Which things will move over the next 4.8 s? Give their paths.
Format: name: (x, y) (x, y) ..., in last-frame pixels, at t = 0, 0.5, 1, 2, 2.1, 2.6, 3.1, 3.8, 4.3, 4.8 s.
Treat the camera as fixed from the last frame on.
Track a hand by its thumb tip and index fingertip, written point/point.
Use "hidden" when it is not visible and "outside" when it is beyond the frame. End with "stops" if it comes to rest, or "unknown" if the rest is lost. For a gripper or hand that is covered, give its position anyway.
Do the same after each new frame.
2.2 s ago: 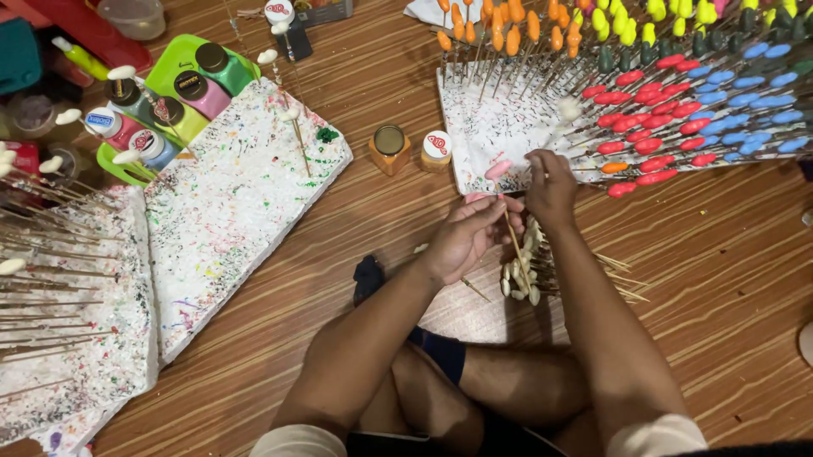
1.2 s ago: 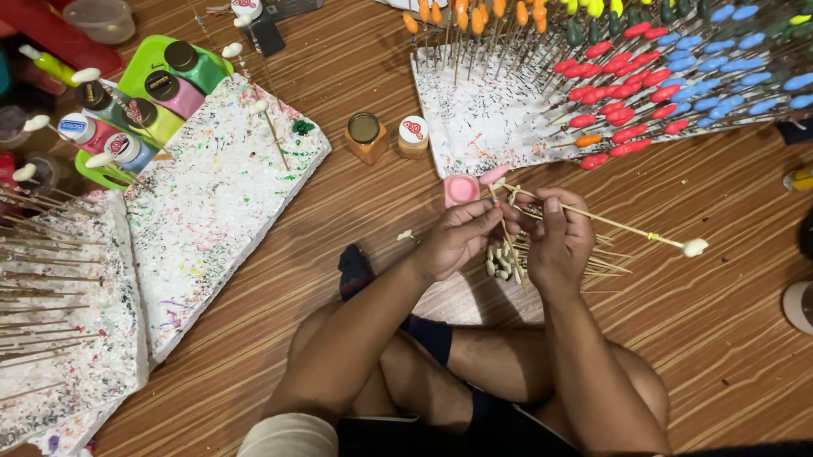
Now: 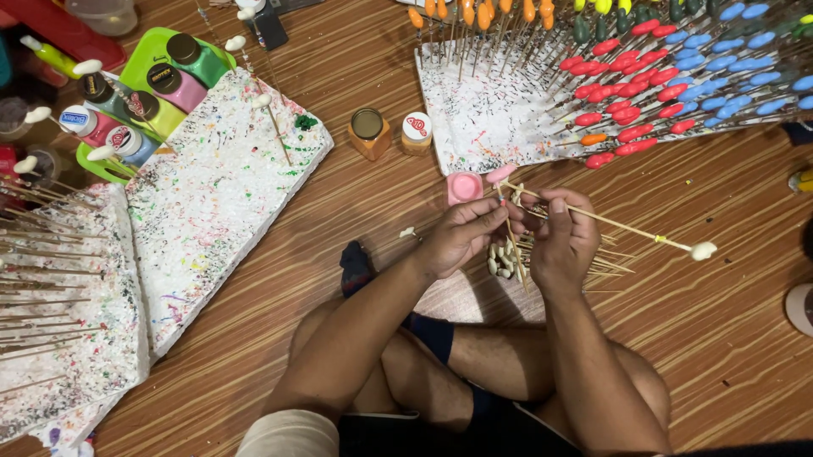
skewer with pink oval tip: (509, 226) (510, 227) (510, 229) (512, 230) (512, 229) (512, 230) (512, 229) (483, 203) (454, 171) (425, 145)
white-tipped skewer with yellow band: (607, 221) (610, 224) (614, 220) (622, 221) (622, 220) (623, 221) (625, 219) (629, 218) (590, 200) (558, 200)
left hand: (505, 208)/(521, 213) (504, 211)/(521, 217) (506, 212)/(523, 218) (510, 219)/(525, 226) (511, 218)/(526, 226) (513, 219)/(529, 226) (510, 218)/(524, 226) (478, 209)/(485, 204) (454, 180)/(461, 180) (421, 158)/(434, 152)
right hand: (562, 200)/(550, 194) (573, 201)/(559, 193) (573, 202)/(556, 195) (590, 200)/(572, 191) (587, 201)/(568, 194) (588, 200)/(571, 193) (588, 204)/(568, 200) (579, 197)/(563, 195) (544, 183)/(535, 180) (509, 189)/(501, 186)

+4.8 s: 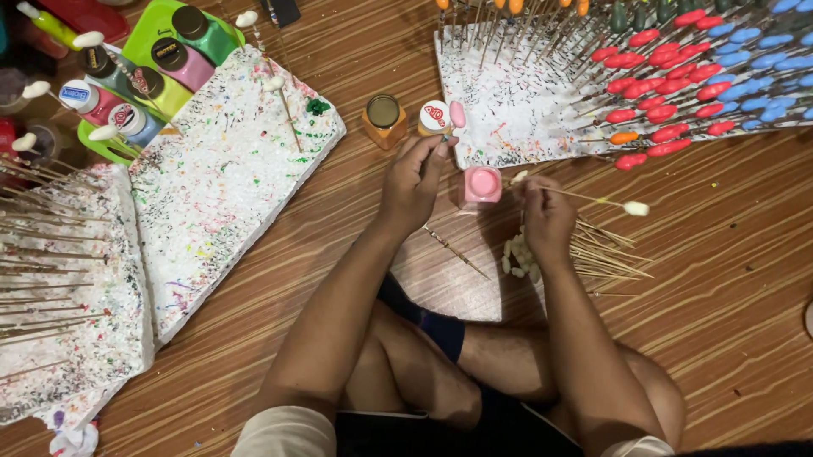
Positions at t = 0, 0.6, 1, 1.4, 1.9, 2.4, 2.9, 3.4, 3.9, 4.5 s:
skewer with pink oval tip: (447, 135) (448, 139) (451, 140) (451, 142) (457, 146) (472, 169) (492, 195) (493, 198) (480, 179) (472, 156)
white-tipped skewer with yellow band: (582, 197) (551, 187) (559, 186) (558, 193) (549, 192) (605, 185) (621, 204) (621, 205) (582, 197) (547, 196)
left hand: (442, 148)/(456, 142) (447, 151)/(459, 143) (448, 153)/(459, 144) (450, 154)/(461, 147) (455, 156)/(470, 148) (467, 175)/(482, 177) (484, 201)/(496, 207) (485, 203)/(500, 206) (471, 187)/(488, 185) (469, 165)/(486, 159)
right hand: (531, 183)/(522, 180) (516, 177)/(514, 169) (524, 175)/(521, 174) (520, 182)/(511, 185) (510, 186)/(505, 186) (578, 170)/(563, 172) (598, 186)/(575, 183) (593, 184)/(570, 183) (535, 180)/(526, 185) (511, 188)/(506, 188)

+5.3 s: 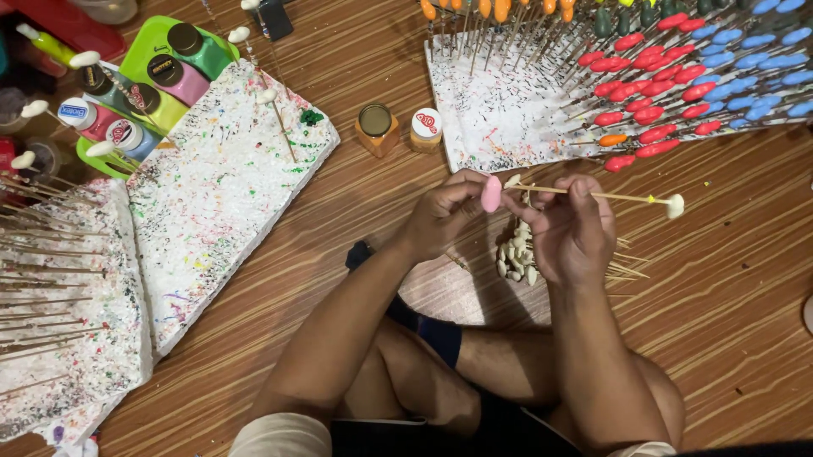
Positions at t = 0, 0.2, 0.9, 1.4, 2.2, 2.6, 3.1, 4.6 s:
skewer with pink oval tip: (481, 201) (482, 201) (481, 199) (428, 145) (428, 142) (431, 139) (444, 146) (451, 51)
white-tipped skewer with yellow band: (589, 194) (592, 194) (591, 193) (569, 155) (555, 147) (548, 150) stops
left hand: (486, 201)/(494, 205) (488, 203)/(498, 206) (486, 202)/(498, 203) (432, 162)/(448, 142) (428, 163)/(434, 150) (432, 159)/(436, 144) (453, 166)/(455, 152) (458, 56)/(462, 47)
right hand: (588, 183)/(566, 183) (581, 183)/(561, 185) (580, 182)/(559, 181) (540, 156)/(542, 163) (534, 150)/(537, 158) (527, 155)/(530, 161) (529, 154)/(532, 158) (526, 170)/(542, 156)

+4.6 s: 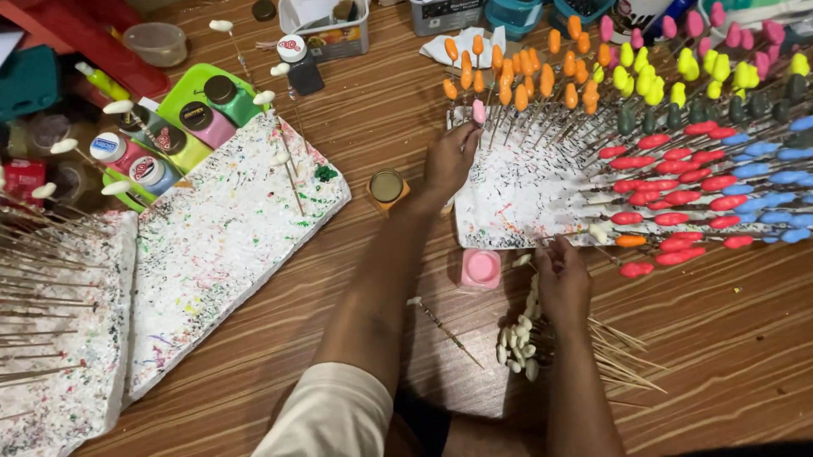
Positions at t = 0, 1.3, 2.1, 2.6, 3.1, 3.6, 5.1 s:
skewer with pink oval tip: (471, 132) (479, 131) (482, 129) (488, 137) stops
paint-speckled skewer with oval tip: (447, 333) (447, 333) (447, 333) (447, 333) (449, 332) (507, 319) (523, 279)
left hand: (478, 134)/(483, 126) (478, 136)/(484, 127) (481, 135)/(483, 125) (423, 225)/(426, 212) (424, 303)/(418, 289) (483, 291)/(495, 271) (465, 232)/(487, 225)
right hand: (538, 255)/(557, 241) (535, 258)/(554, 241) (538, 258)/(557, 240) (541, 287)/(550, 268) (543, 335)/(550, 317) (511, 333)/(508, 311) (563, 300)/(551, 284)

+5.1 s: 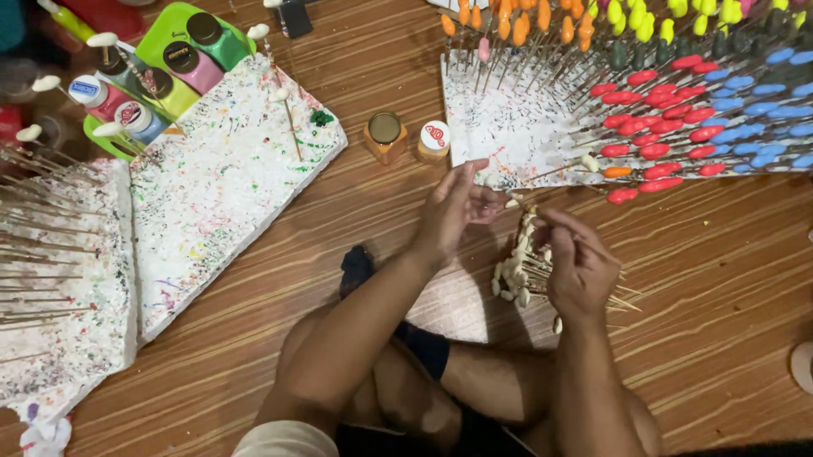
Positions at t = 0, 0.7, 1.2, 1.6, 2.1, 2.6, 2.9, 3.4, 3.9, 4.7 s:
paint-speckled skewer with oval tip: (523, 207) (514, 218) (516, 219) (516, 218) (516, 219) (517, 220) (514, 227) (510, 229) (507, 232) (499, 233)
left hand: (466, 168)/(485, 163) (478, 233)/(488, 232) (479, 233)/(489, 233) (484, 232)/(493, 235) (491, 230)/(497, 232) (496, 215)/(505, 221) (502, 217)/(506, 221) (508, 229)/(510, 225) (476, 236)/(472, 194) (475, 237)/(476, 197)
right hand: (559, 227)/(548, 214) (517, 213)/(509, 222) (513, 216)/(507, 232) (511, 216)/(506, 227) (508, 216)/(509, 236) (532, 224)/(519, 219) (546, 246)/(542, 247) (514, 242)/(511, 220) (508, 239)/(502, 223) (499, 244)/(494, 224)

